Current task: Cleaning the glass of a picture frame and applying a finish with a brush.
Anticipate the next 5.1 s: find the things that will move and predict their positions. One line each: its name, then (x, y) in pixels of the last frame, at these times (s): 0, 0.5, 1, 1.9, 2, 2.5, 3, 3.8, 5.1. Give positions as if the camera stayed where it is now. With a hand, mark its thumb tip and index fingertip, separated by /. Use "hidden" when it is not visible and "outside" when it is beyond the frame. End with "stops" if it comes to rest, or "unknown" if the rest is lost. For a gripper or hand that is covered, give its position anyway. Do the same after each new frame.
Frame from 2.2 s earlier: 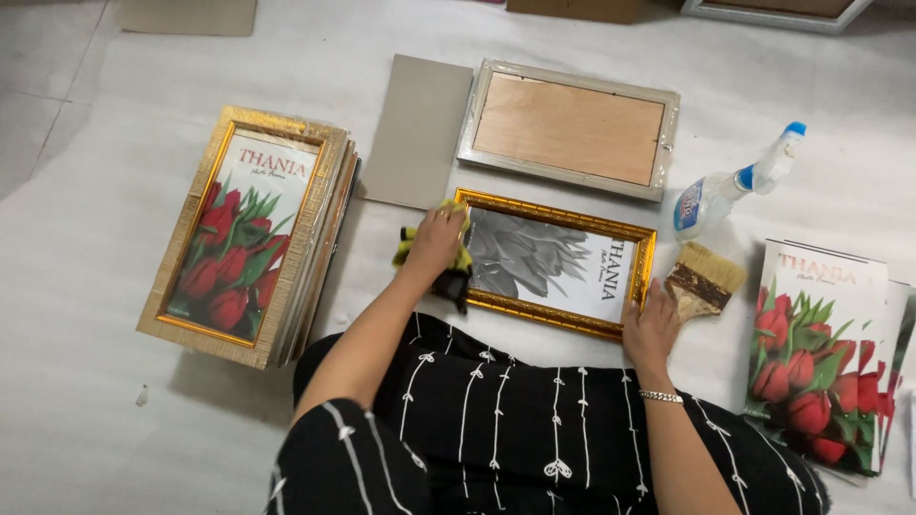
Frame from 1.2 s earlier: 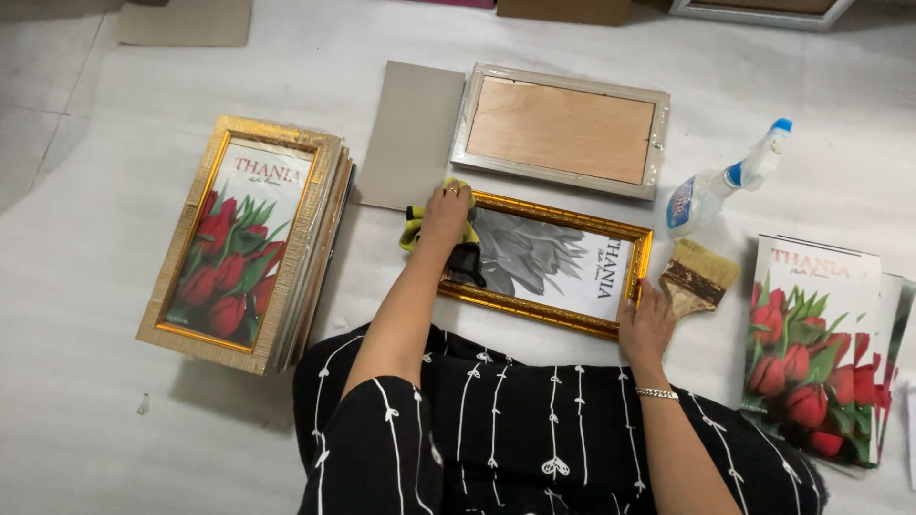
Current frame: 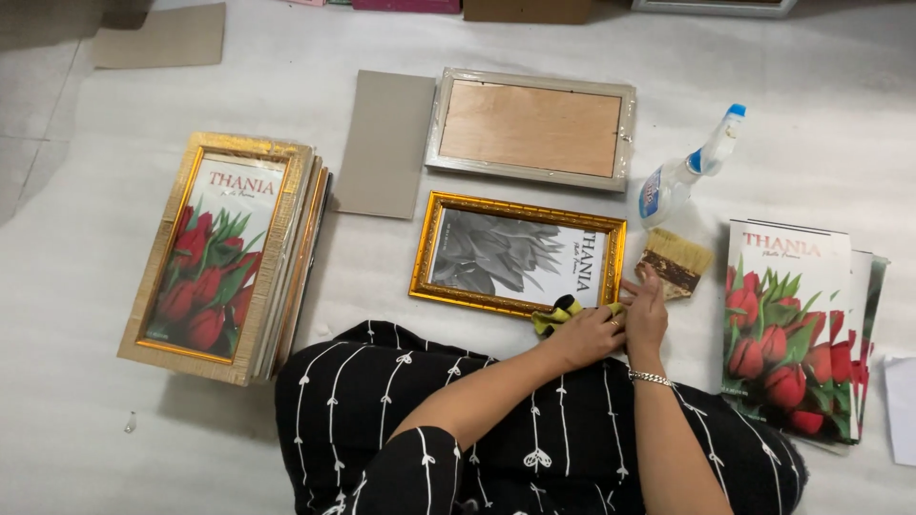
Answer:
yellow-green cloth with black trim: (567, 318) (574, 290) (551, 243) (449, 249) (486, 248) (538, 253) (458, 261) (568, 274) (462, 290)
left hand: (624, 330)/(625, 334) (626, 294)/(622, 295) (584, 230)/(595, 223) (471, 210)/(472, 205) (516, 216)/(519, 212) (563, 238)/(577, 221) (461, 231)/(455, 215) (600, 272)/(609, 250) (495, 267)/(484, 259)
right hand: (654, 275)/(645, 262) (680, 288)/(670, 277) (604, 310)/(622, 279) (600, 310)/(616, 278) stops

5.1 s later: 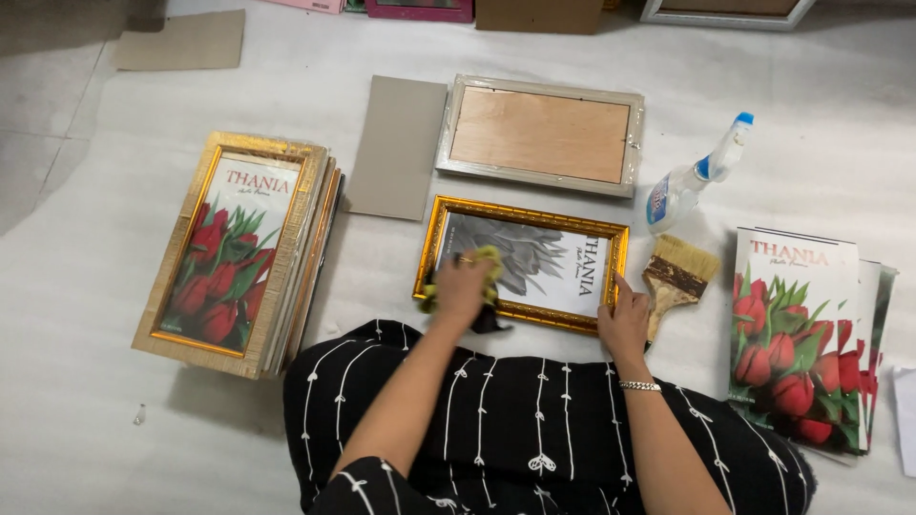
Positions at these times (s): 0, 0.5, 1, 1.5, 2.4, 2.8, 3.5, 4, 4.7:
gold picture frame with black-and-white tulip print: (522, 266) (523, 265) (526, 266) (526, 265) (527, 265) (531, 263) (531, 256) (533, 261) (541, 282)
yellow-green cloth with black trim: (462, 286) (530, 301) (458, 295) (551, 276) (509, 279) (437, 283) (361, 277) (366, 285) (366, 285)
left hand: (496, 264)/(486, 256) (561, 305)/(570, 295) (476, 286)/(487, 275) (574, 268)/(582, 248) (536, 283)/(537, 258) (452, 276)/(467, 259) (409, 264)/(406, 244) (452, 281)/(432, 253) (414, 264)/(425, 262)
right hand: (604, 309)/(616, 274) (607, 308)/(617, 276) (608, 309)/(619, 277) (608, 310)/(619, 277) (609, 310)/(622, 278) (608, 308)/(625, 283) (621, 304)/(637, 289) (609, 315)/(625, 300) (683, 301)/(666, 298)

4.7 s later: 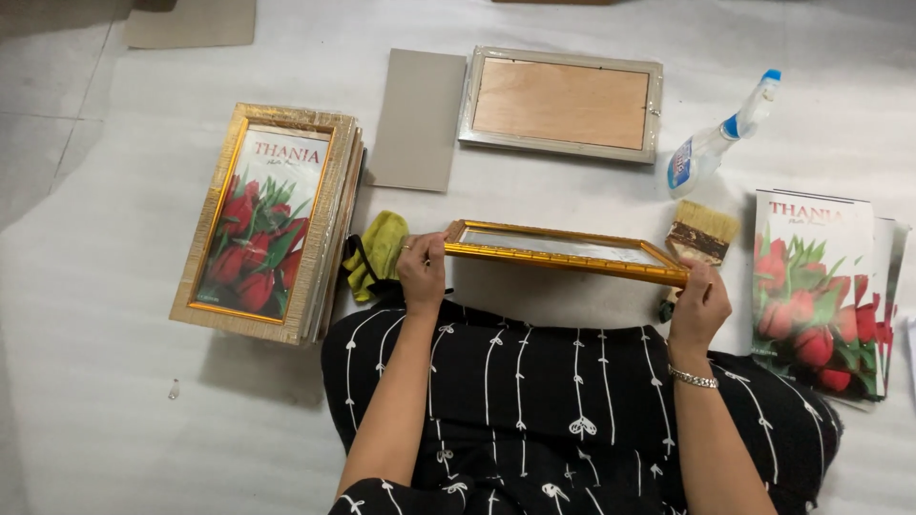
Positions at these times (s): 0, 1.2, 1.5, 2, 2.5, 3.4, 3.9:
gold picture frame with black-and-white tulip print: (564, 249) (578, 222) (579, 226) (561, 249) (557, 253) stops
light plywood backing board: hidden (576, 230) (573, 236) (558, 257) (556, 260) (557, 255) (556, 250)
left hand: (439, 234)/(447, 233) (469, 222)/(462, 215) (470, 229)/(459, 222) (470, 243)/(455, 241) (473, 247)/(453, 240) (475, 259)/(464, 257) (473, 263)/(462, 253)
right hand: (704, 262)/(685, 261) (659, 247)/(688, 230) (663, 248)/(691, 238) (640, 259)/(663, 245) (640, 272)/(659, 255) (641, 287)/(648, 282) (643, 290)/(648, 278)

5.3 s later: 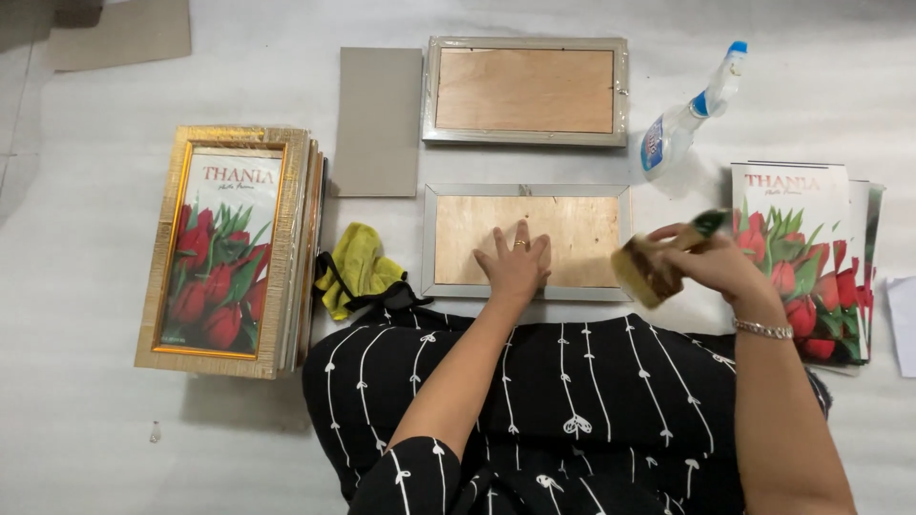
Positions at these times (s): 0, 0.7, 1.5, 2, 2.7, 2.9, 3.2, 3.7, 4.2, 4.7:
wide paintbrush: (660, 265) (646, 212) (535, 271) (478, 273) (518, 270) (460, 258) (468, 202) (451, 174) (555, 203) (561, 206)
left hand: (549, 269)/(544, 236) (447, 272)/(415, 249) (417, 233)/(423, 246) (368, 235)/(401, 235) (378, 232)/(409, 233) (377, 234)/(408, 233) (378, 229)/(410, 230) (422, 232)/(421, 236) (444, 248)/(426, 240) (441, 255)/(428, 239)
right hand: (663, 260)/(652, 243) (637, 200)/(638, 190) (531, 277)/(527, 262) (486, 279)/(483, 275) (512, 278)/(514, 267) (460, 254)/(462, 252) (464, 193)/(468, 185) (452, 188)/(448, 168) (567, 210)/(559, 192) (559, 214)/(555, 201)

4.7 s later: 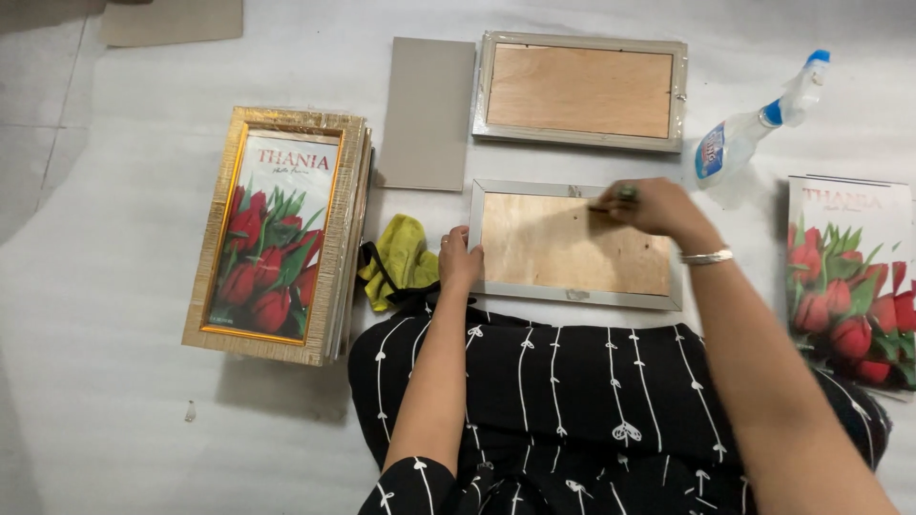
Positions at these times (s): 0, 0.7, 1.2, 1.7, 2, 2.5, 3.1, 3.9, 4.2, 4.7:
wide paintbrush: (611, 207) (578, 203) (621, 201) (510, 219) (655, 243) (561, 251) (609, 274) (682, 180) (605, 253) (557, 266)
left hand: (480, 250)/(467, 234) (473, 253)/(467, 232) (474, 243)/(471, 230) (442, 220)/(456, 229) (448, 223)/(461, 231) (425, 220)/(447, 224) (419, 222)/(442, 221) (427, 219)/(448, 225) stops
right hand: (609, 215)/(604, 201) (589, 212)/(581, 195) (615, 206)/(625, 196) (511, 211)/(512, 195) (666, 238)/(667, 221) (555, 258)/(558, 238) (621, 271)/(629, 255) (683, 178)/(692, 161) (604, 237)/(606, 228) (560, 252)/(556, 242)

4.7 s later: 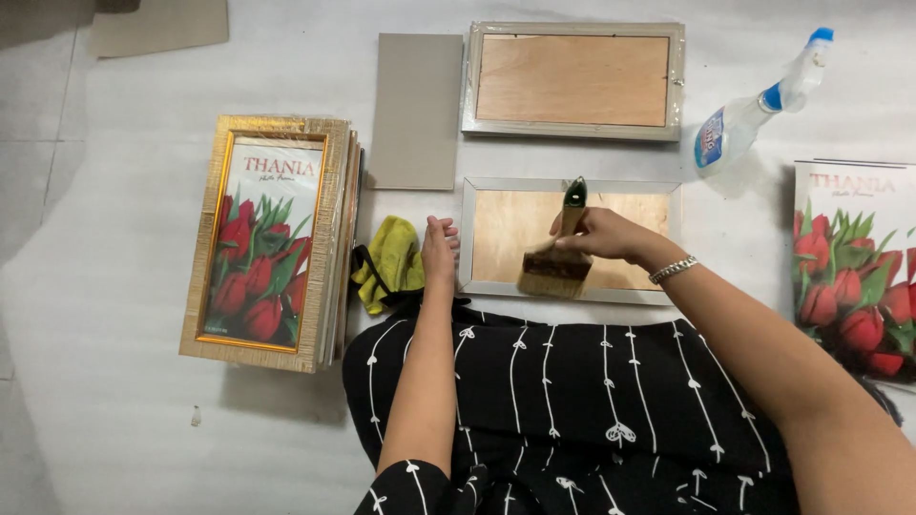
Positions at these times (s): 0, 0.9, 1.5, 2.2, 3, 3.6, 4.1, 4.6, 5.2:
wide paintbrush: (558, 259) (518, 164) (486, 178) (720, 203) (680, 242) (504, 266) (743, 241) (757, 217) (743, 223)
left hand: (430, 215)/(452, 222) (429, 215)/(452, 221) (423, 216)/(450, 222) (423, 220)/(452, 223) (425, 217)/(450, 222) (423, 217)/(449, 223) (426, 220)/(454, 223) (429, 221)/(454, 227) (473, 239)/(462, 236)
right hand: (561, 245)/(557, 234) (517, 161)/(526, 148) (491, 160)/(498, 144) (726, 181)/(731, 191) (708, 236)/(726, 228) (512, 256)/(521, 244) (762, 243)/(773, 237) (751, 234)/(741, 224) (675, 263)/(680, 246)

